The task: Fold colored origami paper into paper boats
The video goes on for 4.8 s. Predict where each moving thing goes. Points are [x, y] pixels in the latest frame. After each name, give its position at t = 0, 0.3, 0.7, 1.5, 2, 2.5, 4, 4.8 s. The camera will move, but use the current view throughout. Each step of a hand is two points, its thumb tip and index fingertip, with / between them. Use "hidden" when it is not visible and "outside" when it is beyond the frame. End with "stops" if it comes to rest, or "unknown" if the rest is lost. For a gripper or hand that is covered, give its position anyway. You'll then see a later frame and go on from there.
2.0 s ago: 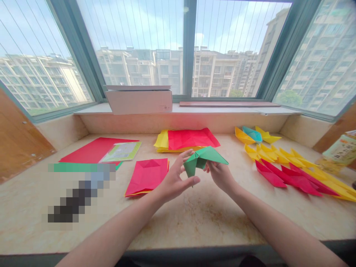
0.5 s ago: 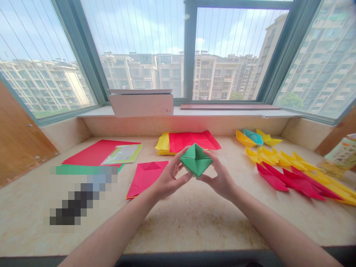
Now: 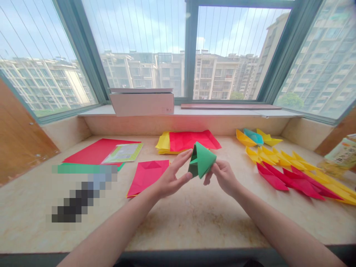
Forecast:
green origami paper: [201, 159] [197, 159] [191, 163] [199, 170] [193, 171] [195, 169] [201, 155] [199, 153]
left hand: [192, 175]/[194, 152] [193, 182]/[190, 149] [194, 169]/[189, 155] [199, 178]/[198, 161] [193, 165]/[193, 171] [191, 168]/[208, 167] [188, 167]/[192, 154] [188, 161]/[186, 157]
right hand: [211, 164]/[202, 173] [209, 158]/[201, 181] [199, 169]/[198, 152] [203, 161]/[201, 155] [203, 167]/[199, 152] [196, 170]/[196, 153] [212, 159]/[205, 150] [209, 158]/[202, 154]

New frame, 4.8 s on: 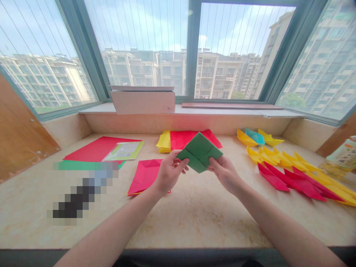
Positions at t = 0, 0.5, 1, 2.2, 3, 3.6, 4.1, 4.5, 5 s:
green origami paper: [200, 153] [200, 153] [196, 160] [197, 174] [199, 166] [190, 178] [197, 180] stops
left hand: [189, 160]/[187, 156] [187, 160]/[190, 157] [181, 162]/[191, 157] [190, 162]/[191, 159] [192, 164]/[193, 159] [180, 168]/[187, 171] [183, 177]/[187, 182] [184, 176]/[188, 175] [189, 172]/[186, 178]
right hand: [210, 158]/[203, 154] [209, 157]/[204, 151] [208, 159]/[200, 153] [204, 160]/[197, 163] [209, 159]/[201, 156] [198, 194]/[190, 189] [201, 170]/[200, 177] [202, 173]/[208, 181] [203, 172]/[210, 180]

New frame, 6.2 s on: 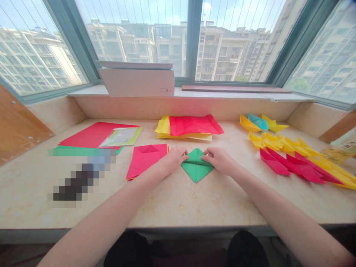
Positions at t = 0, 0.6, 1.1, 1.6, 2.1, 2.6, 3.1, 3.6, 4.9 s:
green origami paper: [196, 165] [196, 166] [197, 167] [197, 149] [198, 149] [197, 147] [196, 149] [199, 148] [199, 146]
left hand: [188, 158]/[188, 160] [189, 165]/[187, 168] unknown
right hand: [202, 157]/[203, 158] [203, 168]/[207, 171] [203, 164]/[207, 166] [206, 151]/[211, 153] [208, 149]/[212, 153] [212, 147]/[216, 150] [211, 148]/[215, 150] [213, 146]/[215, 147] [214, 142]/[213, 149]

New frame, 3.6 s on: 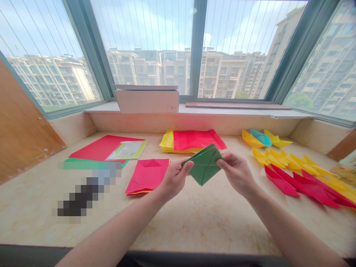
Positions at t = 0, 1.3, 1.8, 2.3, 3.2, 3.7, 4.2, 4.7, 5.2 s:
green origami paper: [204, 164] [204, 162] [202, 173] [205, 170] [208, 175] [200, 158] [205, 158] [202, 173] [199, 176]
left hand: [194, 163]/[200, 165] [191, 159]/[197, 159] [203, 174]/[201, 176] [201, 170]/[202, 170] [201, 166]/[205, 177] [189, 155]/[203, 157] [200, 165]/[204, 161] [194, 158]/[200, 165] [192, 158]/[193, 173]
right hand: [217, 161]/[219, 162] [218, 158]/[217, 165] [211, 169]/[210, 167] [213, 162]/[205, 162] [219, 156]/[205, 160] [204, 180]/[196, 170] [212, 157]/[208, 150] [207, 169]/[201, 166] [214, 177]/[199, 169]

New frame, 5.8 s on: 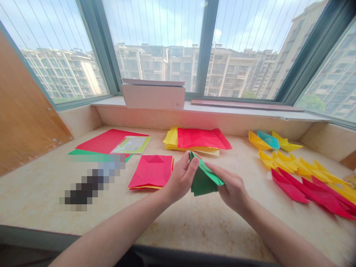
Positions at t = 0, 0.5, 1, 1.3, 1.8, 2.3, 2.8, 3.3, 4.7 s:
green origami paper: [204, 176] [203, 175] [204, 173] [204, 169] [201, 168] [202, 174] [202, 166] [207, 161] [212, 176]
left hand: [198, 158]/[200, 163] [195, 156]/[203, 158] [198, 159]/[204, 157] [190, 155]/[196, 153] [190, 157]/[197, 155] [197, 163]/[203, 163] [202, 161]/[204, 162] [204, 159]/[204, 164] [209, 167]/[208, 178]
right hand: [216, 178]/[206, 164] [215, 179]/[202, 167] [216, 176]/[203, 164] [212, 179]/[212, 152] [212, 175]/[204, 161] [208, 176]/[199, 168] [210, 165]/[209, 179] [215, 161]/[210, 188] [217, 160]/[215, 181]

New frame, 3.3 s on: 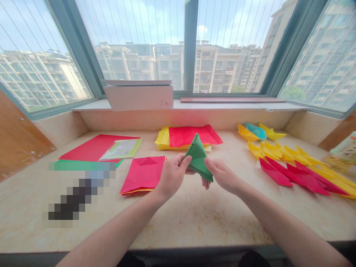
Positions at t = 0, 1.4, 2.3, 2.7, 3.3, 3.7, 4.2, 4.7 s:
green origami paper: [197, 158] [203, 172] [195, 161] [198, 157] [197, 163] [197, 161] [198, 164] [197, 164]
left hand: [194, 156]/[196, 161] [200, 164]/[200, 175] [190, 155]/[190, 163] [186, 153]/[193, 165] [196, 163]/[200, 159] [195, 164]/[193, 164] [199, 166]/[193, 161] [197, 161]/[195, 157]
right hand: [205, 158]/[203, 184] [208, 156]/[208, 177] [199, 163]/[198, 180] [200, 162]/[197, 175] [200, 170]/[193, 162] [207, 163]/[198, 163] [203, 162]/[205, 162] [200, 164]/[199, 151]

